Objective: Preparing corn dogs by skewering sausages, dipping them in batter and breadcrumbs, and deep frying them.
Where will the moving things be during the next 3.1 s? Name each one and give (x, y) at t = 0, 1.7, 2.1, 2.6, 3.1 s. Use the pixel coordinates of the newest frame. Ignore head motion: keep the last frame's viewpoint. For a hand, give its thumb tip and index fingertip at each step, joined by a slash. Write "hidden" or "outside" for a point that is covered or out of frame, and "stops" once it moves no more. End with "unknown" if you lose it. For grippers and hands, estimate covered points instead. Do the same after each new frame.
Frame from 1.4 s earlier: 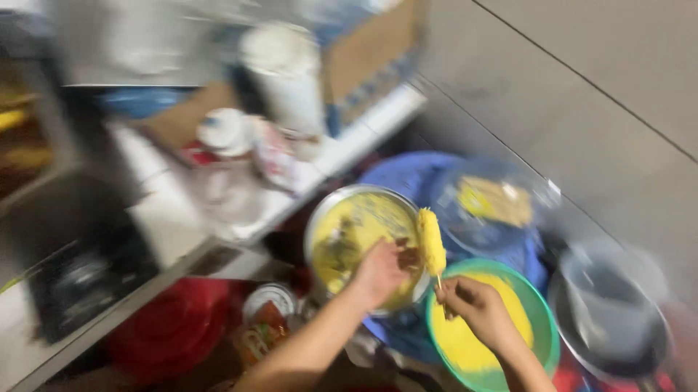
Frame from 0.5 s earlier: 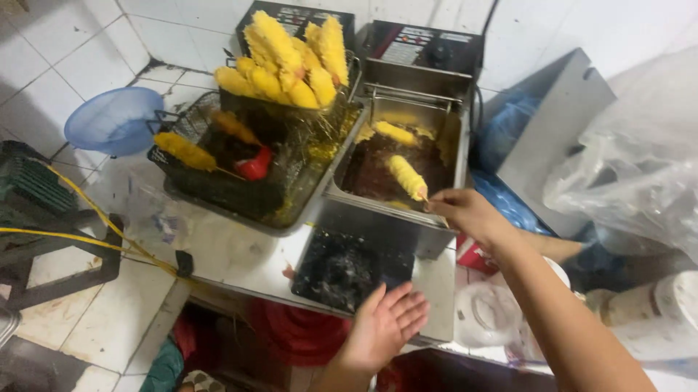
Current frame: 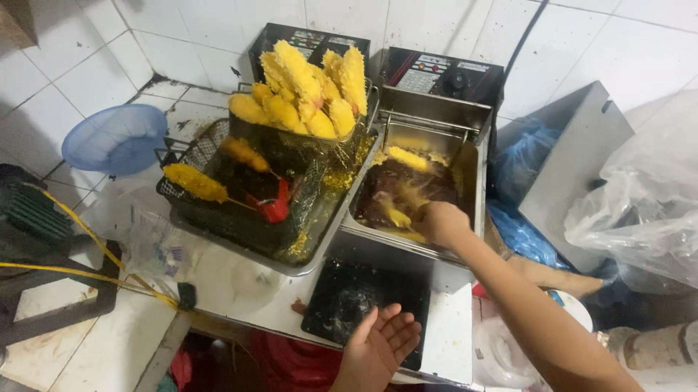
breaded corn dog: (397, 216) hidden (409, 195) stops
breaded corn dog: (408, 159) (408, 159) (408, 159) (413, 152) (420, 144)
red-handled metal tongs: (270, 204) (311, 163) (438, 194) (421, 159) (446, 172)
left hand: (372, 309)/(397, 311) (353, 334)/(364, 338) (377, 339)/(388, 346) unknown
right hand: (413, 227)/(422, 222) (359, 182)/(348, 160) (445, 237)/(466, 200) (432, 176)/(436, 170) (462, 199)/(472, 178)

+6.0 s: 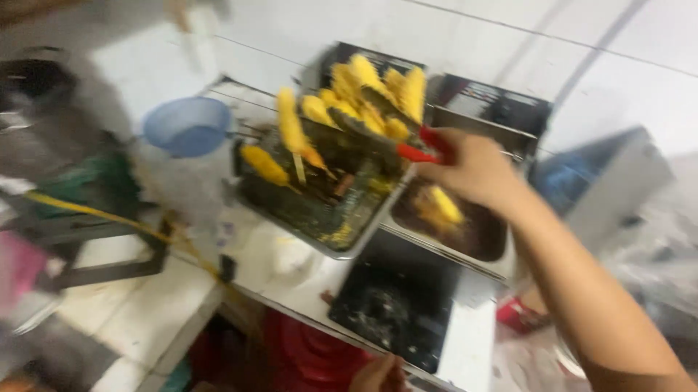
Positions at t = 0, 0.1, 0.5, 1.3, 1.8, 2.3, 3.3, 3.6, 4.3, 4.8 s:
breaded corn dog: (444, 205) (444, 205) (444, 205) (444, 205) (444, 205) (444, 205) (465, 180) (468, 177) (465, 191) hidden
breaded corn dog: (444, 237) (444, 237) (444, 237) (448, 207) (438, 221) (430, 221) (435, 206) (435, 206) (435, 206) hidden
red-handled metal tongs: (395, 135) (462, 147) (454, 233) (461, 217) (466, 220) (454, 233) (478, 193) (487, 199) (502, 250) (370, 169)
left hand: (390, 358)/(402, 367) (391, 357)/(403, 367) (415, 360)/(424, 372) (418, 352)/(426, 365) (410, 351)/(419, 362) (407, 354)/(417, 366) unknown
right hand: (415, 170)/(431, 135) (474, 187)/(491, 147) (482, 257)/(472, 225) (472, 238)/(486, 224) (484, 240)/(492, 219) (468, 250)/(469, 231) (474, 204)/(496, 197) (495, 212)/(506, 204) (525, 277)/(533, 248) (393, 185)/(403, 166)

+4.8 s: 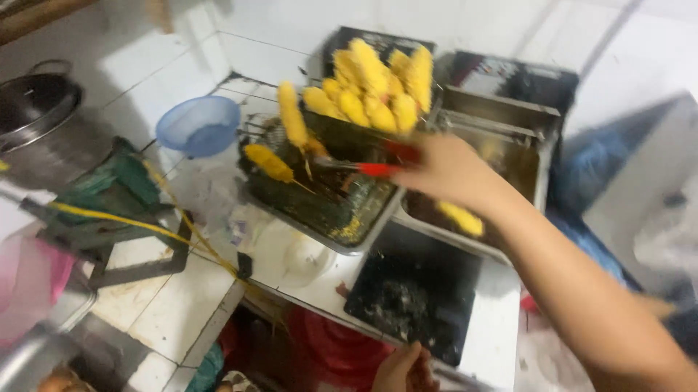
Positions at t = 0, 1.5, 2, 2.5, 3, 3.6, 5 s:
left hand: (416, 345)/(422, 357) outside outside outside outside outside outside
right hand: (396, 177)/(407, 157) outside outside outside outside outside outside

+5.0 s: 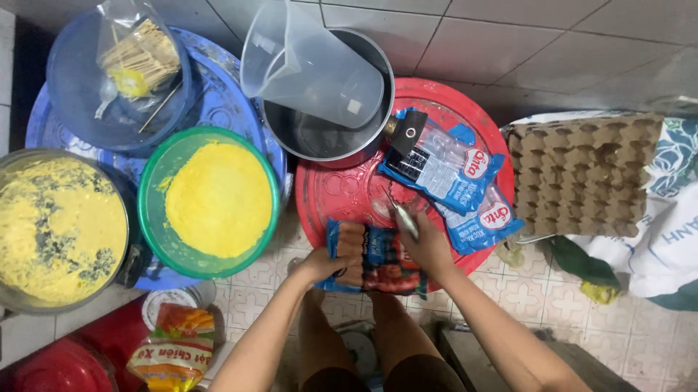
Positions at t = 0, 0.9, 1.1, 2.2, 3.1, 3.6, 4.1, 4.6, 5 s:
blue and red sausage pack: (373, 259) (367, 238) (367, 239) (364, 239) (360, 243) (359, 240) (370, 227) (367, 235) (376, 227)
small white-handled knife: (401, 213) (331, 278) (323, 274) (328, 283) (354, 245) (411, 221) (376, 241) (445, 230) (449, 213)
left hand: (352, 265)/(349, 264) (320, 243)/(320, 247) (318, 249)/(315, 256) (309, 242)/(309, 245) (341, 275)/(340, 277) (320, 259)/(317, 257) (335, 258)/(332, 249) (316, 252)/(308, 250) (333, 253)/(325, 241)
right hand: (403, 232)/(411, 215) (336, 297)/(334, 261) (327, 292)/(325, 258) (341, 311)/(330, 277) (351, 277)/(354, 264) (393, 248)/(398, 234) (364, 265)/(368, 256) (427, 251)/(437, 223) (415, 221)/(417, 196)

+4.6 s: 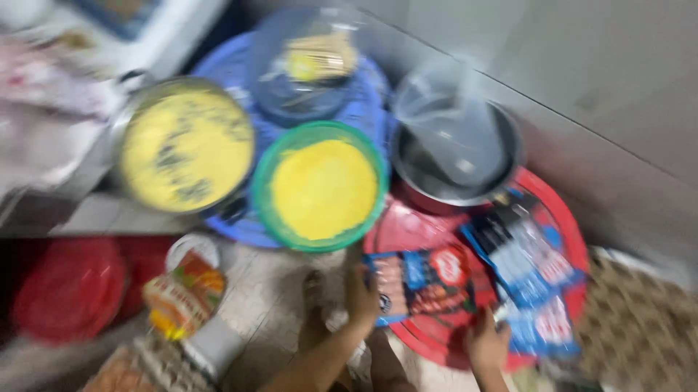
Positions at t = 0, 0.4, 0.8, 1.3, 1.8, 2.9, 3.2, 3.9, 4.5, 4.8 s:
blue and red sausage pack: (420, 283) (426, 280) (425, 286) (443, 297) (468, 283) (339, 213) stops
small white-handled knife: (496, 316) (506, 302) hidden hidden hidden hidden hidden hidden hidden hidden
bunch of sausages: hidden hidden hidden hidden (408, 266) (303, 205) (229, 123) (214, 106) (290, 94) (292, 96)
single sausage: hidden hidden hidden hidden hidden (270, 262) (168, 165) (200, 131) (266, 106) (262, 133)
clear bag of wooden skewers: (320, 64) (320, 64) (320, 64) (320, 64) (320, 64) (320, 64) (320, 64) (320, 64) (317, 62) (327, 84)
left hand: (374, 274)/(365, 268) (379, 283)/(376, 269) (391, 277)/(383, 272) (407, 288)/(403, 286) (400, 264)/(398, 258) (303, 226)/(307, 225) (196, 128)/(217, 141) (206, 82)/(210, 91) (267, 74)/(275, 86) (258, 107)/(265, 110)
right hand: (469, 327)/(490, 305) (468, 293)/(480, 271) (468, 290)/(475, 297) (496, 309)/(495, 316) (526, 311)/(524, 321) (284, 185)/(292, 179) (218, 118)/(217, 87) (299, 64)/(301, 50) (347, 48)/(353, 52) (354, 78)/(361, 80)

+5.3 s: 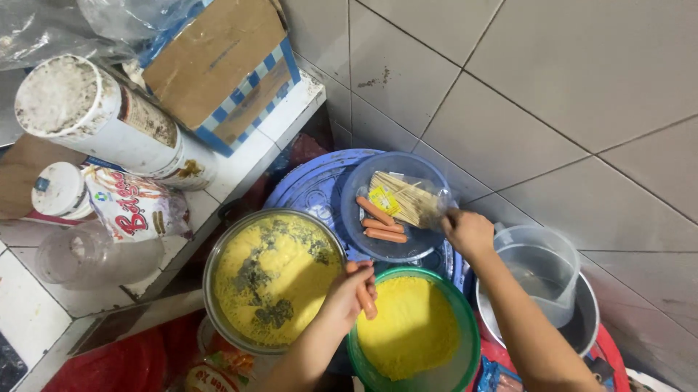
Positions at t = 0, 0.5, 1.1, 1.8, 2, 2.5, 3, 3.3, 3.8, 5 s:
single sausage: (363, 294) (405, 276) (354, 279) (287, 275) (283, 286) (288, 326) (315, 345) (311, 303) (292, 315) (291, 279)
wooden skewer: hidden (448, 260) (370, 253) (336, 325) (334, 330) (338, 347) (336, 364) (344, 331) (327, 334) (317, 277)
wooden skewer: hidden (453, 257) (375, 249) (353, 309) (351, 313) (345, 315) (335, 305) (382, 260) (403, 243) (403, 243)
left hand: (368, 270)/(368, 266) (415, 255)/(418, 251) (379, 280)/(383, 270) (265, 233)/(277, 245) (254, 239)/(269, 252) (253, 268)/(273, 289) (282, 292)/(303, 307) (307, 288)/(320, 296) (293, 314)/(296, 304) (269, 350)/(275, 344)
right hand: (442, 218)/(447, 218) (465, 280)/(463, 283) (390, 293)/(387, 293) (367, 363)/(373, 358) (366, 372)/(372, 364) (357, 380)/(364, 374) (345, 368)/(352, 363) (384, 293)/(383, 296) (345, 318)/(342, 311) (323, 280)/(320, 276)

